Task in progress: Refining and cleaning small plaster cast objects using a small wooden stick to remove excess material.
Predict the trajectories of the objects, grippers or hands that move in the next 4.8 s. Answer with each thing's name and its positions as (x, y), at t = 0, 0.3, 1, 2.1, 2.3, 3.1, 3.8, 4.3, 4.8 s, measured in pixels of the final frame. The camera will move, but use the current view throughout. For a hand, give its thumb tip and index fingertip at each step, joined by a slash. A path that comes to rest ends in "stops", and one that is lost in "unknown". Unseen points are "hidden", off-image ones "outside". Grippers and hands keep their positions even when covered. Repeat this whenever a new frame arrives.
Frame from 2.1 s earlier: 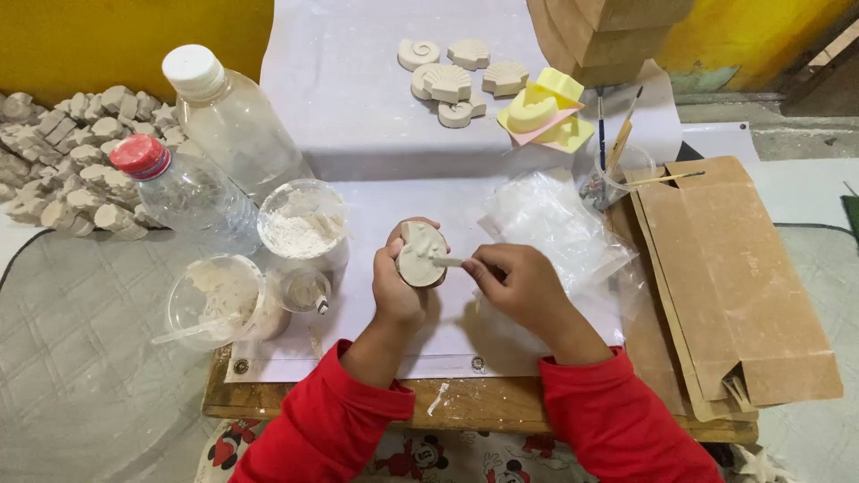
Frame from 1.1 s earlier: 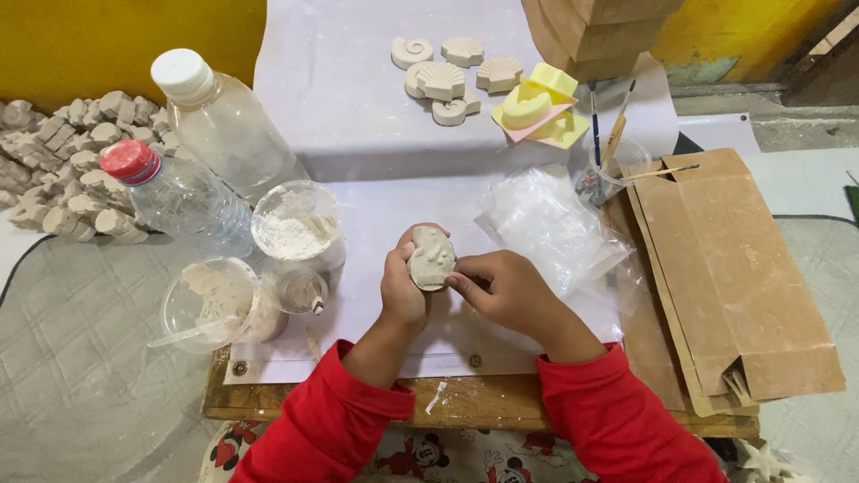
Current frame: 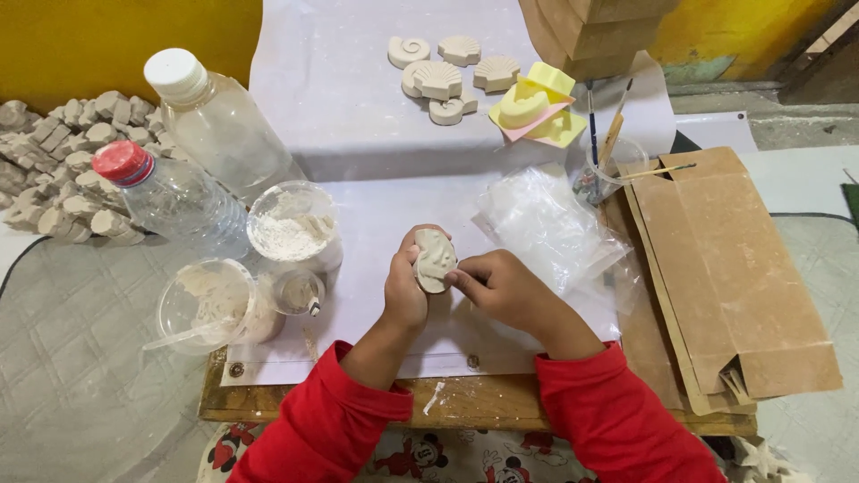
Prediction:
spiral shell plaster cast: (435, 259) (433, 259) (434, 262) (435, 259) (435, 261) (450, 287) stops
left hand: (419, 249)/(446, 237) (417, 250)/(444, 238) (419, 251)/(445, 239) (423, 253)/(450, 245) (422, 250)/(447, 241) (450, 261)/(470, 269) (446, 262)/(470, 272) (449, 260)/(467, 280) (448, 258)/(464, 273)
right hand: (447, 271)/(474, 302) (445, 273)/(470, 306) (456, 281)/(482, 313) (448, 269)/(467, 300) (456, 276)/(474, 304) (461, 269)/(478, 292) stops

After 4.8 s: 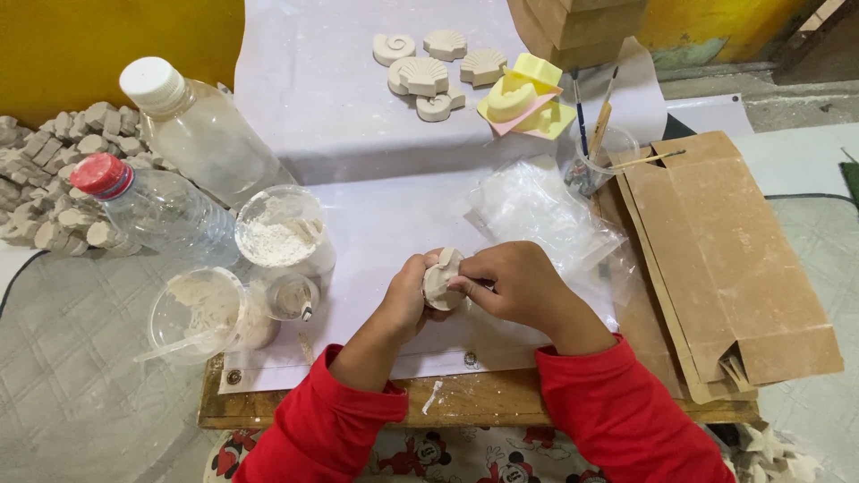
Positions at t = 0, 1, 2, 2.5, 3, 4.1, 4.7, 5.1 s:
spiral shell plaster cast: (442, 280) (442, 280) (435, 263) (429, 258) (430, 259) (433, 265) stops
small flat wooden stick: (444, 286) (443, 271) (446, 265) (443, 278) (445, 269) (439, 269) (437, 275) (440, 287)
left hand: (440, 256)/(457, 271) (438, 256)/(459, 264) (428, 254)/(450, 246) (424, 256)/(433, 245) stops
right hand: (455, 272)/(475, 293) (456, 261)/(477, 289) (458, 253)/(477, 288) (457, 262)/(480, 290) (460, 253)/(478, 284) (448, 253)/(470, 287) (445, 262)/(469, 295) (449, 271)/(455, 292)

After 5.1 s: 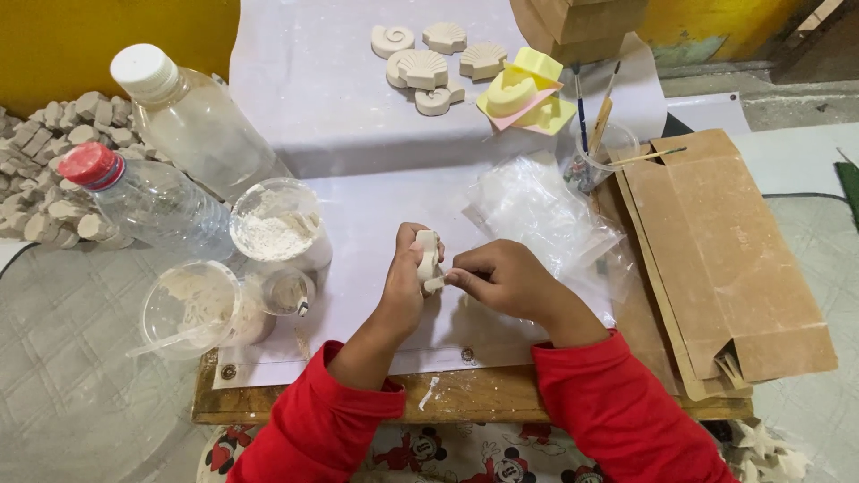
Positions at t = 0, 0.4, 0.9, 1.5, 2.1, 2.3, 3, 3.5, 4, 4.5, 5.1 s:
small flat wooden stick: (439, 282) (441, 276) (444, 274) (439, 270) (441, 260) (439, 273) (445, 256) (449, 262) (455, 275) (453, 252) (457, 240)
left hand: (421, 251)/(434, 240) (420, 250)/(431, 239) (415, 246)/(426, 239) (413, 242)/(426, 240) (412, 240)/(428, 242) (410, 236)/(422, 237) (422, 248)/(436, 236) (426, 258)/(443, 243) (433, 265)/(452, 251) (427, 260)/(445, 247) (427, 258)/(442, 242)
right hand: (448, 266)/(454, 287) (451, 260)/(477, 290) (456, 257)/(481, 281) (450, 254)/(470, 274) (457, 250)/(469, 266) (455, 258)/(467, 274) (462, 243)/(477, 278) (466, 249)/(483, 284) (471, 263)/(489, 290) (464, 239)/(477, 262) (472, 232)/(488, 262)

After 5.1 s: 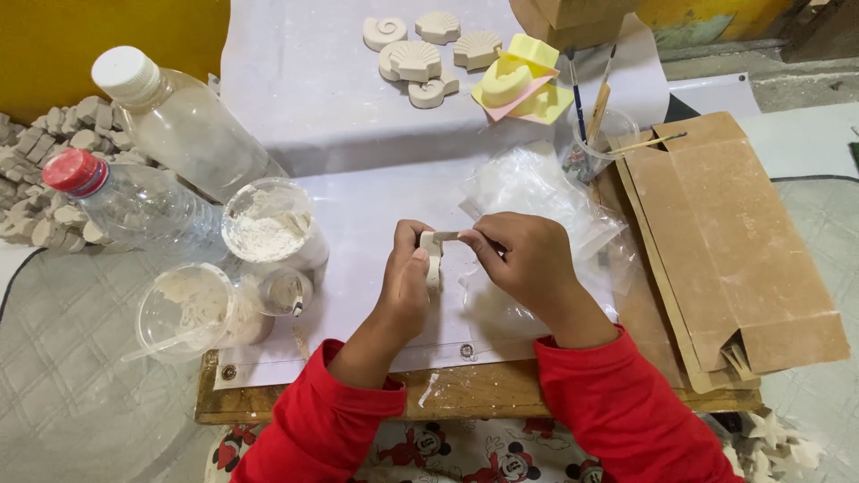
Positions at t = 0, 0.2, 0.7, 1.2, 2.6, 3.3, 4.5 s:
spiral shell plaster cast: (432, 259) (431, 258) (430, 262) (428, 259) (413, 241) (405, 236) (416, 265)
small flat wooden stick: (450, 236) (447, 247) (445, 252) (445, 247) (429, 249) (421, 251) (452, 251)
left hand: (421, 255)/(436, 238) (418, 254)/(434, 238) (421, 260)/(437, 242) (418, 259)/(434, 242) (393, 228)/(429, 218) (394, 231)/(414, 208) (407, 245)/(442, 237)
right hand: (464, 228)/(482, 258) (460, 235)/(479, 264) (461, 243)/(477, 272) (458, 238)/(476, 269) (444, 246)/(451, 273) (433, 258)/(451, 280) (462, 245)/(474, 275)

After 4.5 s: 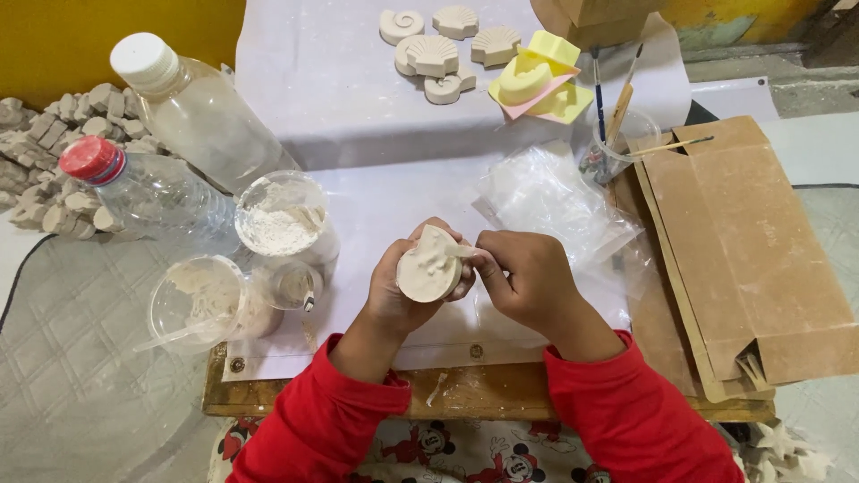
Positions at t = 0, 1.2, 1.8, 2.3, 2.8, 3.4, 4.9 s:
spiral shell plaster cast: (428, 264) (444, 309) (474, 252) (498, 229) (470, 255) (470, 260) (430, 235)
small flat wooden stick: (466, 251) (477, 300) (517, 253) (550, 215) hidden hidden (447, 234)
left hand: (420, 244)/(455, 236) (447, 286)/(487, 295) (468, 259)/(464, 240) (463, 251)/(460, 277) (473, 253)/(482, 232) (433, 221)/(447, 242) (463, 269)/(431, 208)
right hand: (477, 245)/(487, 275) (488, 283)/(510, 301) (462, 265)/(456, 247) (522, 228)/(512, 218) (464, 258)/(468, 239) (472, 260)/(471, 243) (466, 242)/(467, 246)

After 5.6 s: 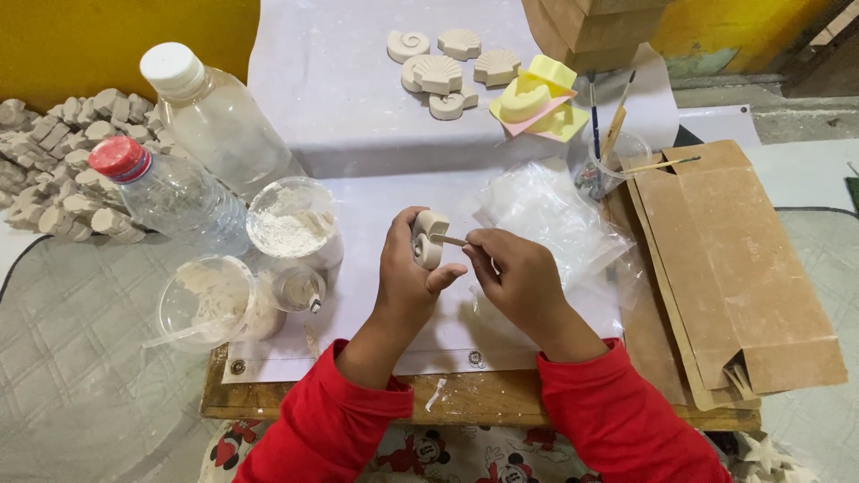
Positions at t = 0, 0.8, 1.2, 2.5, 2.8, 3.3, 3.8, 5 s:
spiral shell plaster cast: (429, 240) (427, 234) (425, 242) (435, 251) (435, 250) (433, 247) (436, 247) (412, 239)
small flat wooden stick: (451, 240) (480, 214) (463, 228) (444, 247) (440, 253) (444, 263) (442, 270) (445, 255)
left hand: (467, 270)/(423, 213) (425, 224)/(436, 218) (407, 220)/(449, 214) (419, 232)/(459, 227) (419, 235)/(456, 226) (414, 230)/(451, 215) (420, 231)/(455, 209) (389, 227)/(426, 206)
right hand: (469, 247)/(470, 252) (493, 225)/(490, 230) (479, 233)/(473, 239) (461, 242)/(468, 269) (456, 247)/(469, 274) (464, 254)/(474, 275) (460, 259)/(471, 277) (468, 257)/(480, 282)

